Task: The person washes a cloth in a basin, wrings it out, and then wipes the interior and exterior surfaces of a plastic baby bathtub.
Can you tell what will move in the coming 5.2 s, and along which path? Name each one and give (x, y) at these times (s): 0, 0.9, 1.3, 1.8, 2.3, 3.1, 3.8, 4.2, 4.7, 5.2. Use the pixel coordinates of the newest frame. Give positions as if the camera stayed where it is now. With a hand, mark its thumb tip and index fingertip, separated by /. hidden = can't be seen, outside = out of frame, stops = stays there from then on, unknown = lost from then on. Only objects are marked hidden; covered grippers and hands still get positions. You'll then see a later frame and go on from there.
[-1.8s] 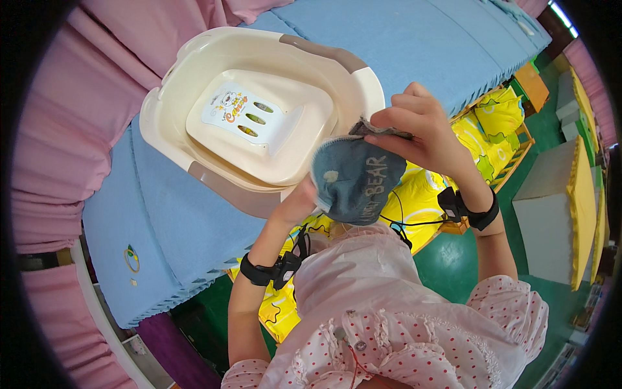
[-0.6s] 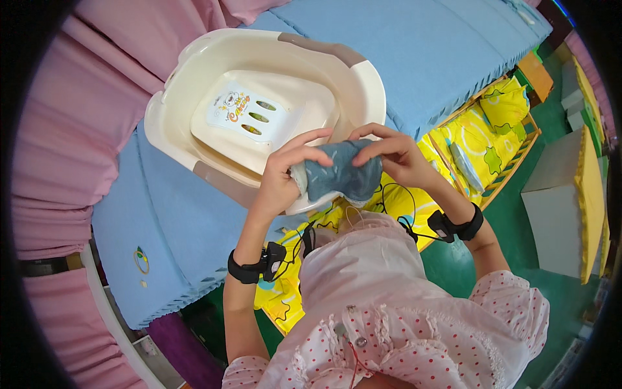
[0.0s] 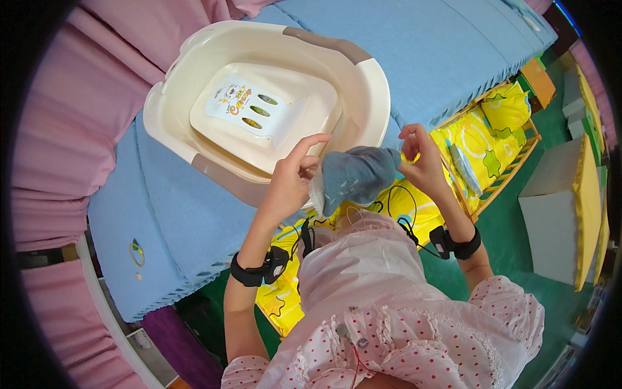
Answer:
blue bear-print cloth: (356, 176) (420, 137) (369, 112) (322, 196) (447, 124) (387, 79) (392, 131) (394, 112) (361, 68) (325, 150)
cream plastic baby bathtub: (266, 115) (266, 115) (265, 116) (266, 113) (267, 114) (273, 124) (272, 125) (258, 130) (210, 159) (213, 171)
left hand: (323, 188)/(331, 149) (302, 204)/(295, 156) (236, 193)/(240, 173) (234, 188)/(238, 175) (235, 187)/(239, 176) (324, 197)/(319, 182) (203, 215)/(199, 202) (225, 235)/(216, 224) (207, 269)/(187, 246) (163, 252)/(154, 250)
right hand: (394, 157)/(396, 142) (440, 130)/(426, 128) (369, 138)/(361, 122) (333, 236)/(311, 231) (457, 124)/(449, 121) (394, 98)/(388, 84) (392, 162)/(387, 139) (400, 134)/(394, 118) (372, 87)/(362, 74) (327, 188)/(312, 166)

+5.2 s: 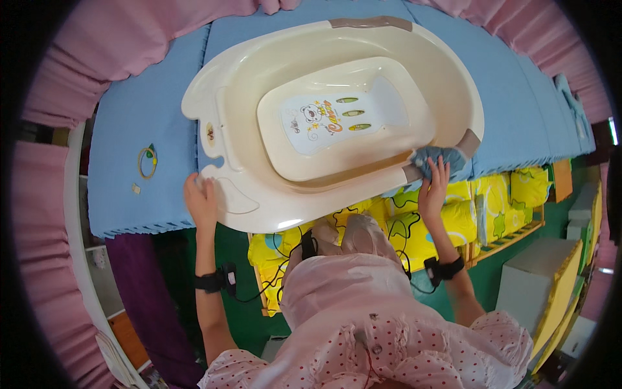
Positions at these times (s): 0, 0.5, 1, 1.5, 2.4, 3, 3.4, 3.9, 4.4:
blue bear-print cloth: (437, 161) (350, 198) (389, 185) (415, 168) (252, 206) (249, 216) (295, 205) (193, 73) (226, 180)
cream plastic baby bathtub: (335, 123) (340, 123) (344, 123) (333, 119) (322, 122) (327, 122) (323, 117) (303, 114) (314, 113)
left hand: (211, 176)/(198, 168) (204, 173)/(204, 168) (198, 175)/(199, 171) (197, 178)/(200, 173) (186, 189)/(204, 181) (190, 186)/(202, 180) (192, 185)/(199, 184) (194, 185)/(200, 188) (187, 187)/(194, 192)
right hand: (420, 190)/(423, 168) (323, 224)/(297, 210) (405, 199)/(391, 190) (391, 198)/(385, 183) (234, 214)/(217, 198) (260, 234)/(243, 233) (291, 220)/(268, 222) (200, 79)/(189, 72) (266, 208)/(254, 211)

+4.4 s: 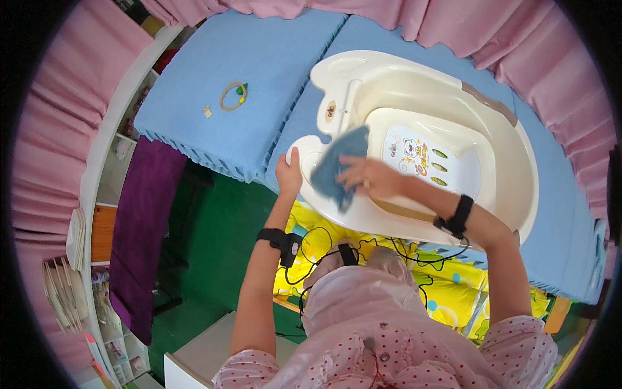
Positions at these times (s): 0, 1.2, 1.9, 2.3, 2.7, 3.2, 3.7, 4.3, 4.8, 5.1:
blue bear-print cloth: (339, 165) (500, 229) (485, 232) (546, 189) hidden hidden hidden (524, 364) (558, 300) (549, 295)
cream plastic baby bathtub: (418, 154) (444, 153) (424, 148) (421, 150) (423, 151) (447, 131) (469, 93) (438, 17) (450, 91) (448, 85)
cream bath seat insert with three slots: (432, 165) (432, 165) (427, 169) (472, 140) (567, 172) (607, 218) hidden (535, 314) (577, 248) (573, 236)
left hand: (291, 151)/(289, 158) (367, 199)/(373, 177) (372, 228)/(387, 203) (404, 239)/(415, 216) (416, 223)/(423, 218) (467, 154)/(468, 151) (482, 44)/(476, 40) outside (444, 144)/(449, 125) (422, 136)/(432, 118)
right hand: (358, 203)/(348, 200) (498, 210)/(506, 214) (493, 209)/(486, 215) (552, 155)/(548, 162) unknown

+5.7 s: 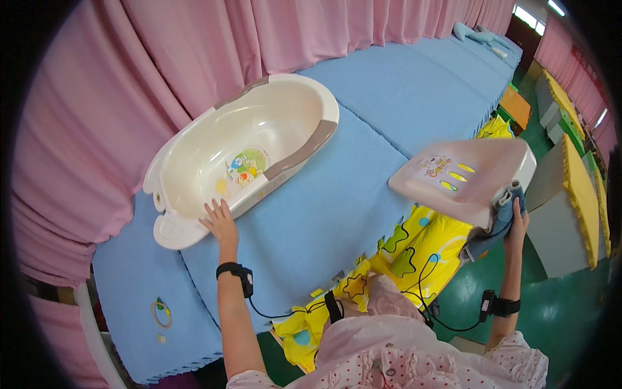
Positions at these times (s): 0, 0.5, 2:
blue bear-print cloth: (500, 219) (456, 201) (408, 196)
cream bath seat insert with three slots: (463, 178) (444, 180) (318, 247)
left hand: (226, 218)/(222, 199) (260, 266)/(259, 247) (284, 307)/(265, 294)
right hand: (513, 200)/(507, 195) (475, 173)/(473, 161) (416, 172)/(413, 176)

